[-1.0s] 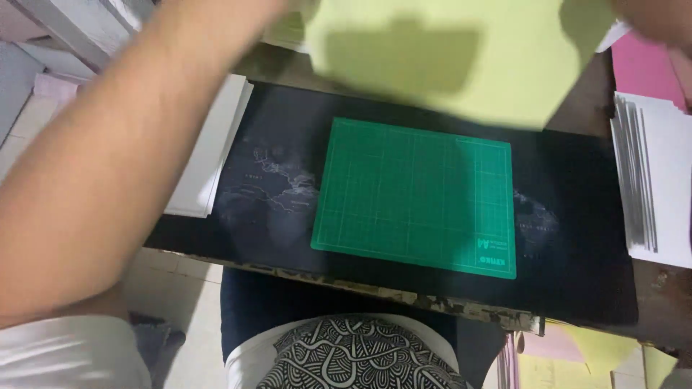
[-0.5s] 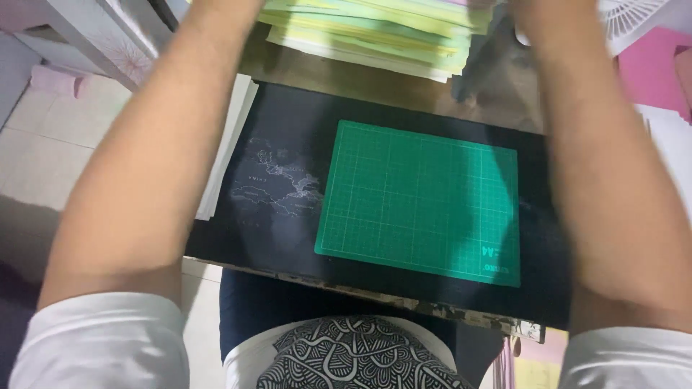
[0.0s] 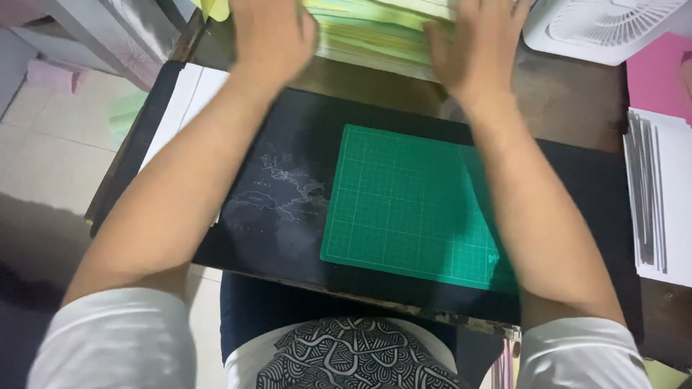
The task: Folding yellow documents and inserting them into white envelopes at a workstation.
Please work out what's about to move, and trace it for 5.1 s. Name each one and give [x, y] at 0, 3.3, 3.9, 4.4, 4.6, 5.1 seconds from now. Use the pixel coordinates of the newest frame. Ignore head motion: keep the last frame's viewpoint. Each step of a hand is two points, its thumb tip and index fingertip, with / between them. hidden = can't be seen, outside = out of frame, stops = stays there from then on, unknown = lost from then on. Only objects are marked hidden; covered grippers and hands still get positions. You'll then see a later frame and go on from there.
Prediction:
white envelope: [676, 197] [676, 197] [675, 168] [643, 128] [567, 114] [519, 85]
left hand: [302, 27]/[305, 9] [458, 195]/[464, 145] [459, 196]/[465, 146] [465, 172]/[470, 112] [460, 153]/[457, 90] [418, 114]/[436, 62]
right hand: [430, 25]/outside [644, 192]/outside [654, 197]/[664, 198] [664, 109]/[649, 110] [591, 96]/[609, 114] [503, 114]/[524, 100]

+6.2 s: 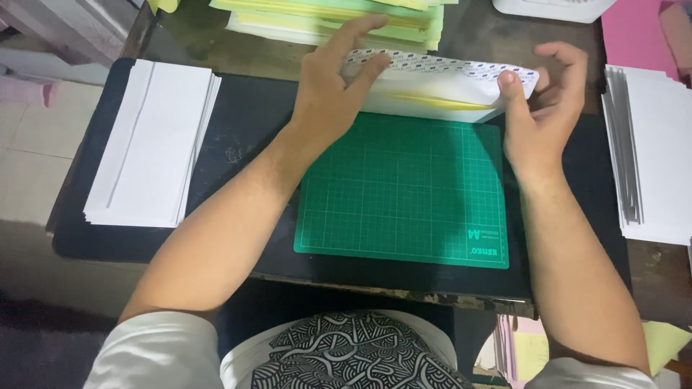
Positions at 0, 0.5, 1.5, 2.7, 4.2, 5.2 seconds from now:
white envelope: [438, 86] [442, 83] [436, 83] [480, 48] [540, 36] [526, 31]
folded yellow printed document: [441, 103] [444, 104] [450, 105] hidden [422, 95] [411, 149]
left hand: [385, 56]/[384, 20] [398, 68]/[391, 48] [419, 127]/[422, 114] [416, 107]/[446, 94] [371, 102]/[389, 111] [400, 100]/[411, 79]
right hand: [506, 71]/[536, 54] [516, 67]/[522, 70] [509, 71]/[510, 72] [498, 87]/[488, 91] [549, 58]/[537, 73] [536, 64]/[555, 67]

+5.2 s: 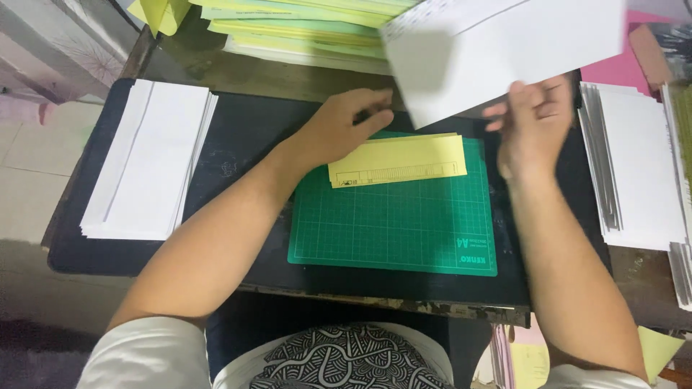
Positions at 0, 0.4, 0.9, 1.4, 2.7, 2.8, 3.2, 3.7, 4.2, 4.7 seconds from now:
white envelope: [503, 52] [445, 64] [434, 90] [431, 106] [430, 122] [430, 126] [429, 122] [429, 101] [411, 90] [388, 92]
left hand: [388, 116]/[397, 96] [365, 87]/[372, 62] [363, 95]/[365, 78] [346, 82]/[366, 79] [420, 139]/[414, 139] [422, 140]/[418, 140] [419, 133]/[415, 134] [385, 90]/[383, 90] [366, 71]/[364, 37] [359, 116]/[458, 106]
right hand: [514, 81]/[531, 84] [499, 91]/[514, 67] [503, 86]/[513, 67] [505, 100]/[504, 94] [420, 136]/[421, 135] [420, 138]/[422, 137] [430, 127]/[434, 134] [468, 109]/[473, 107] [493, 93]/[496, 96] [484, 98]/[474, 108]

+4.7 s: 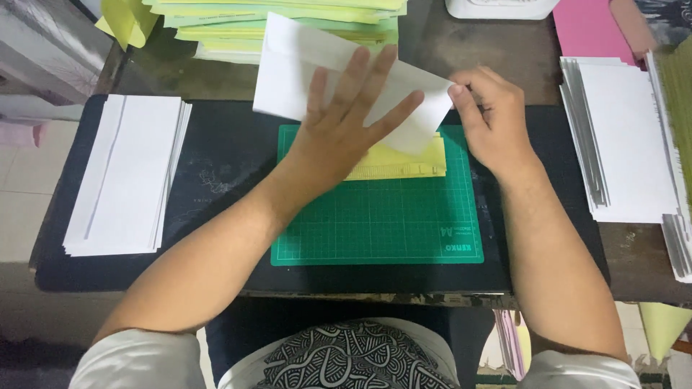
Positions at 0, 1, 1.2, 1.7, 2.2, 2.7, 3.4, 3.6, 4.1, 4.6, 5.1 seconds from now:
white envelope: [351, 86] [126, 127] [94, 156] [128, 168] [129, 174] [122, 173] stops
folded yellow printed document: [384, 161] [384, 161] [384, 161] [384, 161] [384, 161] [370, 156] [380, 160] [377, 157] [373, 140] [372, 117] [373, 143]
left hand: [330, 113]/[424, 94] [187, 159]/[95, 77] [151, 158]/[51, 117] [173, 184]/[120, 156] [174, 186]/[119, 152] [309, 176]/[290, 116] [375, 184]/[385, 135] [375, 183]/[382, 133] [380, 166]/[378, 101] [351, 99]/[354, 90] [364, 122]/[379, 116]
right hand: [454, 84]/[447, 95] [417, 111]/[409, 102] [415, 114]/[408, 109] [412, 117]/[406, 119] [412, 124]/[408, 122] [412, 134]/[410, 120] [419, 143]/[417, 140] [416, 134]/[415, 134] [433, 110]/[442, 73] [438, 91]/[466, 40] [440, 104]/[460, 42]

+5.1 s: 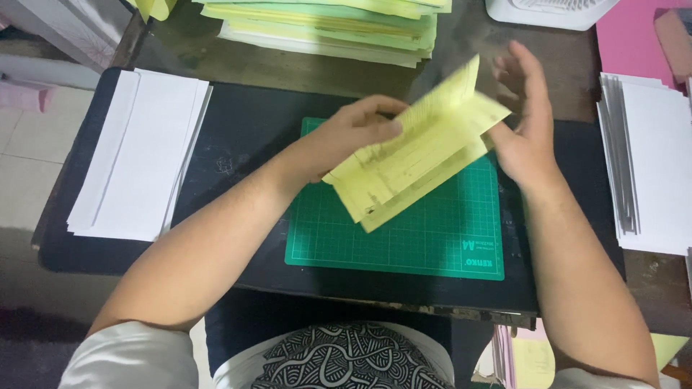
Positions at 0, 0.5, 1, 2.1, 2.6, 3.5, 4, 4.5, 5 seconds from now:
folded yellow printed document: [416, 151] [396, 141] [418, 90] [420, 142] [412, 124] [425, 205] [428, 201] [418, 205] [413, 206]
left hand: [400, 126]/[412, 119] [325, 42]/[362, 65] [377, 81]/[370, 77] [411, 153]/[418, 98] [360, 94]/[406, 85] [380, 167]/[395, 149] [376, 184]/[398, 150] [365, 193]/[380, 154] [356, 192]/[366, 154]
right hand: [476, 112]/[508, 48] [457, 125]/[459, 120] [464, 118]/[480, 125] [428, 141]/[462, 72] [474, 113]/[485, 74] [433, 157]/[419, 147] [429, 170]/[421, 137] [419, 169]/[406, 156] [411, 176]/[386, 153]

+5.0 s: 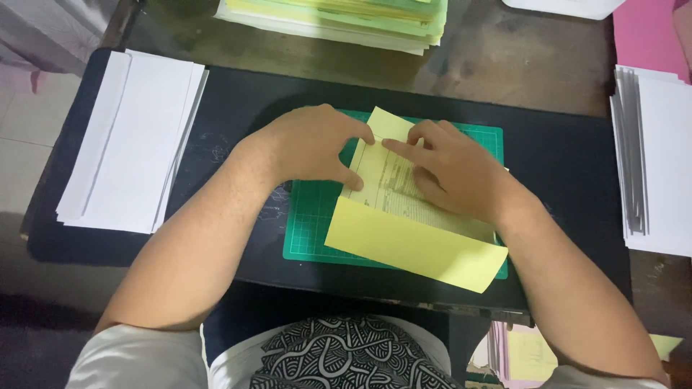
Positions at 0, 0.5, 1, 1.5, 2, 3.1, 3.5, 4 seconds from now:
left hand: [359, 185]/[369, 146] [358, 185]/[365, 140] [358, 187]/[366, 140] [357, 192]/[366, 147] [378, 179]/[367, 150] [361, 145]/[347, 161] [351, 140]/[334, 159] [351, 141]/[334, 156]
right hand: [415, 170]/[390, 145] [415, 168]/[381, 143] [429, 168]/[390, 144] [415, 161]/[376, 144] [417, 164]/[376, 146] [463, 188]/[422, 164] [481, 193]/[443, 175] [515, 213]/[472, 188]

